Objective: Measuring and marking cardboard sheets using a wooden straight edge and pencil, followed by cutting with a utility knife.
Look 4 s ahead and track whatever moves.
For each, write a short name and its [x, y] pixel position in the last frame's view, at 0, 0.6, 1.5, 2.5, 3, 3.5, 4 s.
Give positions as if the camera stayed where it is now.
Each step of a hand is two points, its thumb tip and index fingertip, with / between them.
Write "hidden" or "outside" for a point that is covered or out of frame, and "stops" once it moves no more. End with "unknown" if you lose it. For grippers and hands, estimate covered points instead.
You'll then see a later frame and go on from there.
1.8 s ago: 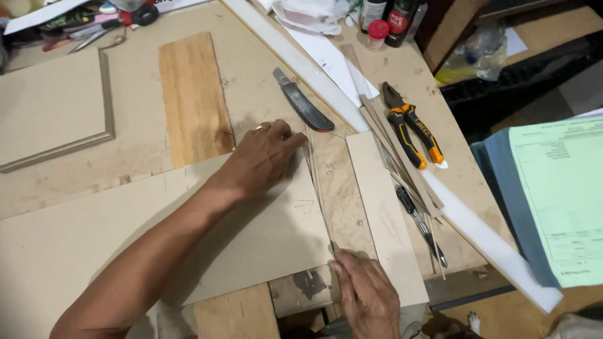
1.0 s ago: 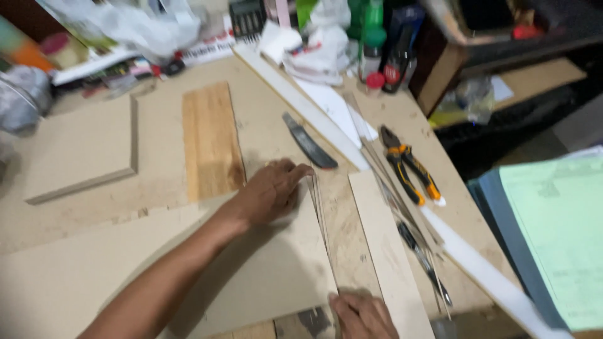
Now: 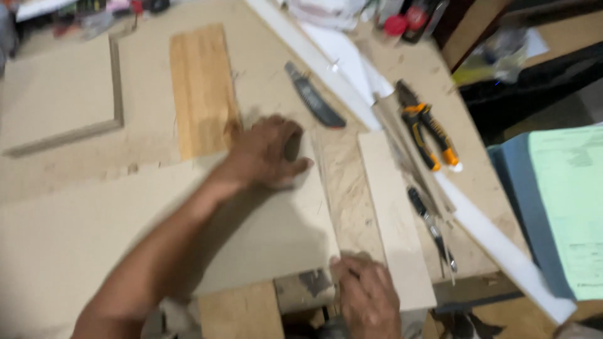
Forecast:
left hand: [310, 164]/[300, 138] [282, 182]/[273, 153] [274, 193]/[260, 148] [264, 199]/[251, 153] [263, 197]/[257, 145] [263, 194]/[257, 151] [270, 191]/[274, 131]
right hand: [339, 273]/[334, 264] [284, 279]/[276, 270] [272, 288]/[272, 272] [271, 297]/[273, 280] [329, 261]/[340, 249] [350, 292]/[355, 274] [345, 286]/[352, 274]

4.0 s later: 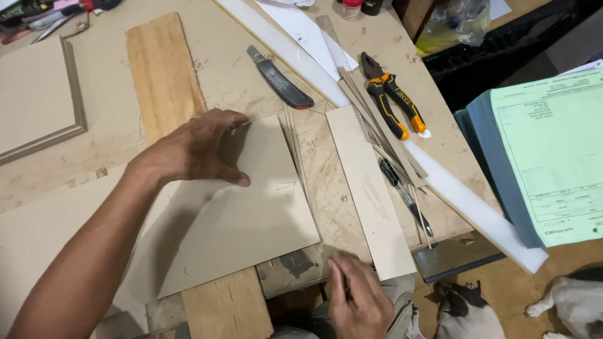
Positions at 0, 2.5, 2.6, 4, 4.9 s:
left hand: [245, 181]/[244, 120] [268, 151]/[276, 115] [269, 153]/[279, 120] [262, 169]/[285, 132] [267, 143]/[285, 126]

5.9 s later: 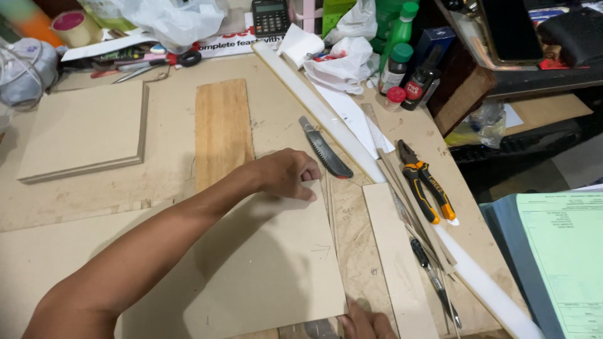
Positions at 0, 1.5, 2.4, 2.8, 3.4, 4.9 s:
left hand: [313, 200]/[313, 184] [309, 193]/[322, 197] [303, 202]/[321, 192] [300, 218]/[321, 195] [294, 224]/[318, 192] [300, 231]/[322, 192]
right hand: [343, 321]/[347, 297] [322, 328]/[330, 316] [326, 325]/[334, 314] [350, 332]/[340, 314] [337, 326]/[343, 307] [342, 328]/[339, 313]

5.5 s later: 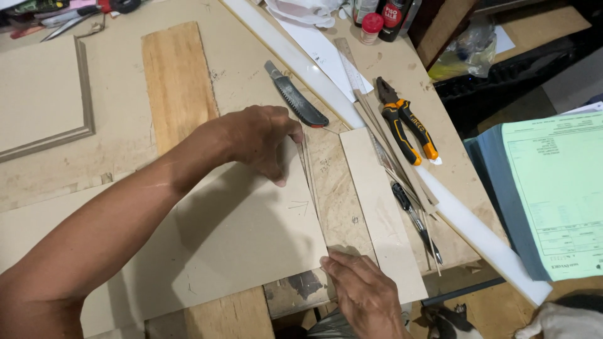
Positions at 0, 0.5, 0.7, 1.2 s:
left hand: [280, 183]/[299, 141] [277, 172]/[301, 119] [278, 170]/[300, 136] [274, 178]/[300, 142]
right hand: [323, 273]/[323, 262] [326, 286]/[321, 259] [325, 279]/[322, 258] [326, 277]/[324, 265]

